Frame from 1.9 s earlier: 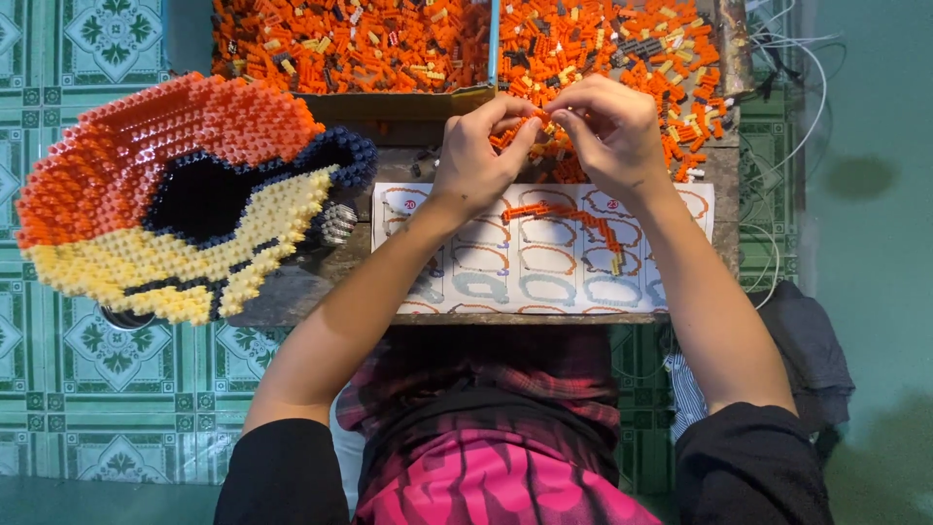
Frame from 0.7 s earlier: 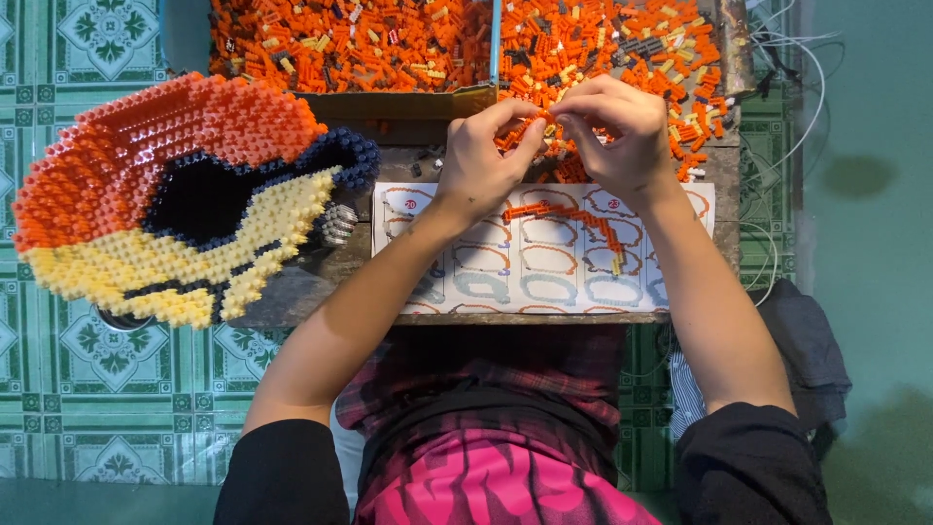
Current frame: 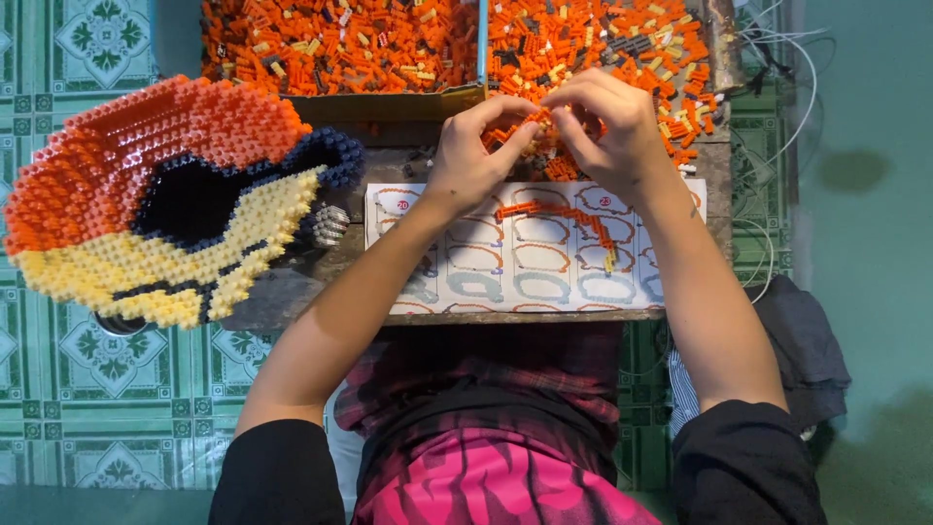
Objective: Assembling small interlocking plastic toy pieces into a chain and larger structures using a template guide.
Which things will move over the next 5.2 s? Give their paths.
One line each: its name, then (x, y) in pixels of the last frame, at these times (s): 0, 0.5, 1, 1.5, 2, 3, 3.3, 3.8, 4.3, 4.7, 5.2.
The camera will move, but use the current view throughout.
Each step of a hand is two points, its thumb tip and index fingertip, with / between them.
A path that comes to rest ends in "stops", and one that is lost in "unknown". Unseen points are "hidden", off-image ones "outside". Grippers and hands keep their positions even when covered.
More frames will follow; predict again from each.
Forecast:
right hand: (556, 107)/(547, 101) (555, 119)/(548, 110) (554, 108)/(552, 116) (556, 114)/(564, 126) (560, 126)/(563, 136) (549, 121)/(559, 143) (556, 112)/(580, 144) (549, 122)/(559, 141) (553, 110)/(578, 137) (552, 126)/(564, 143) (553, 113)/(570, 134)

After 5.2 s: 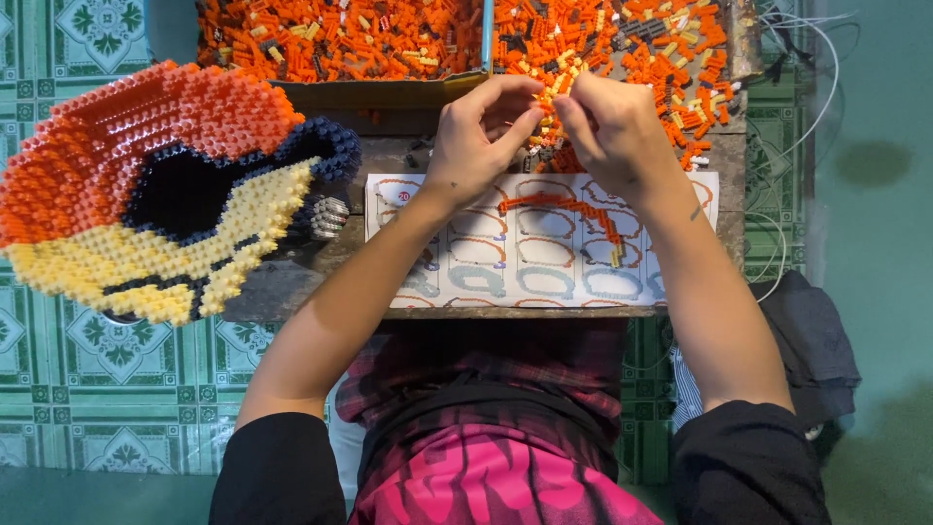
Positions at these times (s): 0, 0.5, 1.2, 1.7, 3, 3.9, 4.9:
left hand: (538, 118)/(543, 91) (541, 126)/(549, 105) (534, 125)/(540, 116) (534, 115)/(535, 104) (537, 123)/(542, 107) (545, 120)/(550, 104) (544, 130)/(549, 116)
right hand: (560, 101)/(578, 123) (560, 111)/(568, 120) (560, 117)/(565, 125) (580, 85)/(599, 118) (555, 124)/(553, 130) (565, 109)/(565, 118) (555, 123)/(555, 111)

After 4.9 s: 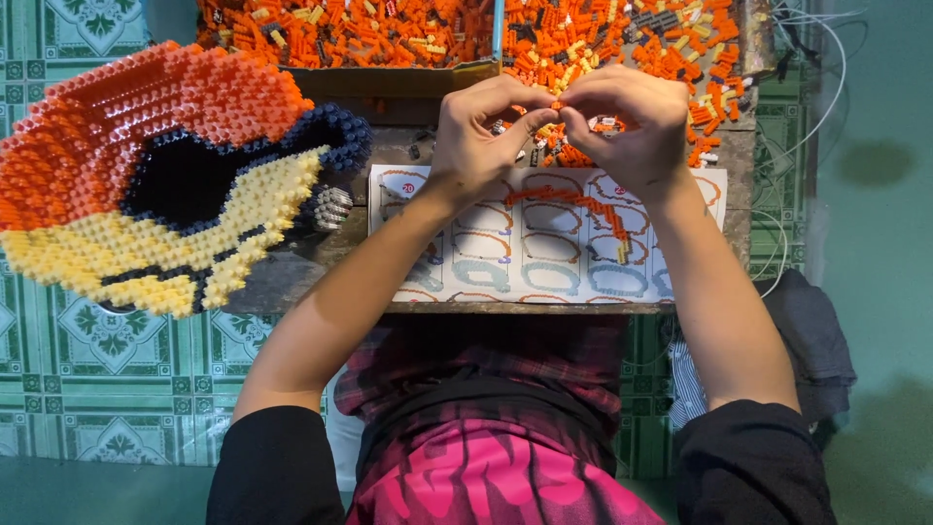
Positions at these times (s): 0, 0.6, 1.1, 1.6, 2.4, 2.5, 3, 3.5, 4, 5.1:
curved orange brick chain with yellow tip: (585, 201) (585, 201) (585, 201) (585, 201) (585, 201) (585, 201) (585, 201) (585, 201) (584, 203) (558, 165)
small cluster of orange and dark bricks: (557, 105) (560, 98) (546, 85) (553, 96) (549, 100) (550, 99) (551, 92) (546, 91) hidden hidden
left hand: (552, 121)/(558, 106) (553, 112)/(560, 91) (543, 99)/(546, 73) (550, 108)/(555, 89) (544, 112)/(548, 94) (543, 111)/(546, 95) (542, 106)/(548, 84) (539, 100)/(547, 78) (540, 99)/(546, 73) (549, 108)/(563, 96)
right hand: (563, 113)/(563, 101) (563, 108)/(566, 92) (579, 84)/(573, 65) (564, 100)/(566, 94) (560, 103)/(566, 99) (559, 106)/(562, 103) (563, 101)/(561, 94) (554, 118)/(557, 102) (550, 179)/(559, 168) (558, 122)/(563, 110)

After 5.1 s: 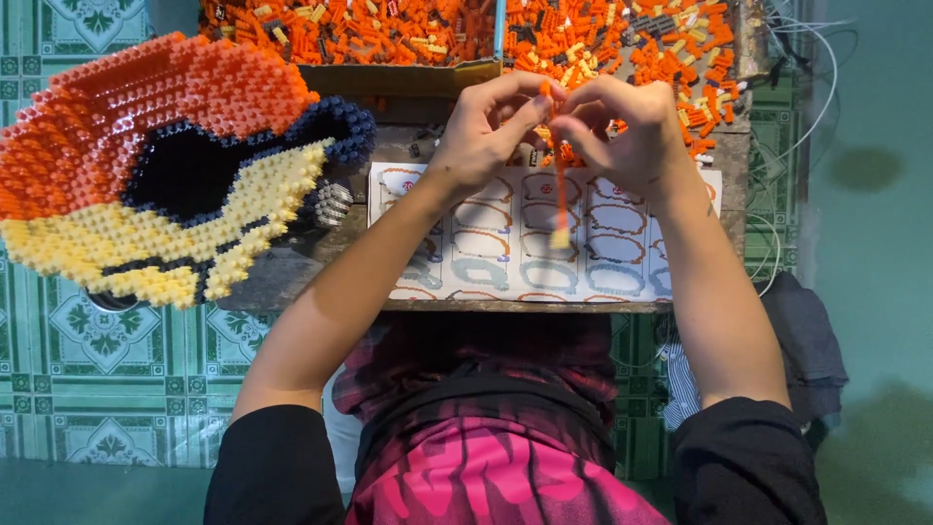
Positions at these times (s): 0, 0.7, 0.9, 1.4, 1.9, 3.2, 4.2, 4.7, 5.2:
curved orange brick chain with yellow tip: (560, 163) (505, 65) (490, 65) (479, 68) (489, 68) (489, 84) (502, 86) (498, 78) (505, 67)
left hand: (550, 108)/(564, 96) (537, 106)/(561, 66) (557, 110)/(558, 73) (543, 96)/(542, 85) (543, 101)/(559, 91) (540, 106)/(551, 92) (536, 105)/(541, 94) (533, 103)/(533, 81) (534, 96)/(539, 79)
right hand: (559, 122)/(564, 110) (602, 67)/(598, 59) (574, 87)/(568, 75) (572, 103)/(569, 89) (571, 105)/(565, 107) (566, 102)/(560, 113) (569, 106)/(563, 114) (561, 93)/(572, 106) (564, 100)/(560, 110)

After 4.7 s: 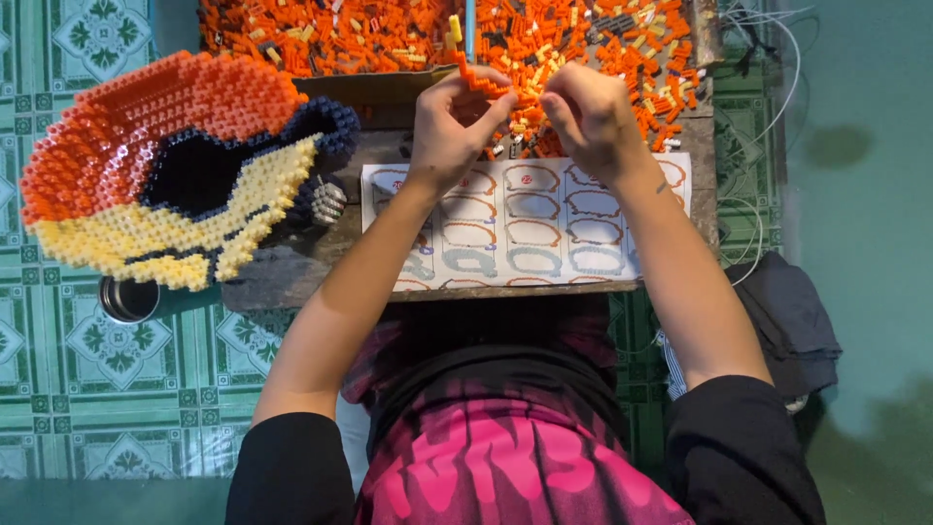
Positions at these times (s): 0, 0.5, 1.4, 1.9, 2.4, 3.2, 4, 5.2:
curved orange brick chain with yellow tip: (474, 82) (479, 73) (484, 73) (491, 80) (482, 74) (499, 87) (504, 83) (504, 81)
left hand: (511, 104)/(509, 84) (511, 98)/(514, 82) (509, 95)/(510, 85) (513, 101)/(516, 96) (509, 93)/(510, 88) (520, 106)/(514, 106) (518, 111)/(524, 93) (512, 96)/(517, 84)
right hand: (537, 93)/(549, 105) (540, 100)/(538, 110) (541, 97)/(542, 119) (537, 102)/(542, 118) (543, 96)/(556, 126) (539, 117)/(545, 136) (540, 109)/(543, 118) (543, 94)/(538, 97)

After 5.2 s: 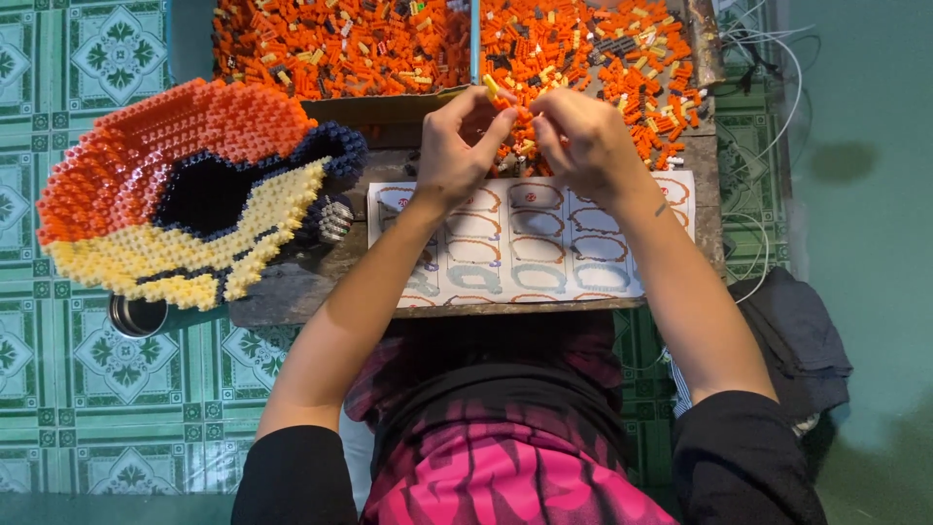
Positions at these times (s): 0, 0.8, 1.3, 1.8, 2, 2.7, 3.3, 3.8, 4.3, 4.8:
curved orange brick chain with yellow tip: (504, 101) (502, 100) (512, 104) (510, 107) (510, 107) (517, 116) (515, 110) (526, 119) stops
left hand: (512, 115)/(517, 104) (512, 113)/(513, 105) (513, 121)/(521, 101) (513, 124)/(509, 109) (517, 121)/(513, 119) (522, 112)/(522, 128) (513, 103)/(529, 127) (526, 121)/(531, 112) stops
right hand: (542, 113)/(538, 116) (537, 120)/(546, 134) (532, 126)/(536, 135) (533, 119)/(555, 135) (553, 117)/(549, 128) (541, 124)/(539, 144) (551, 104)/(563, 133) (542, 115)/(544, 131) stops

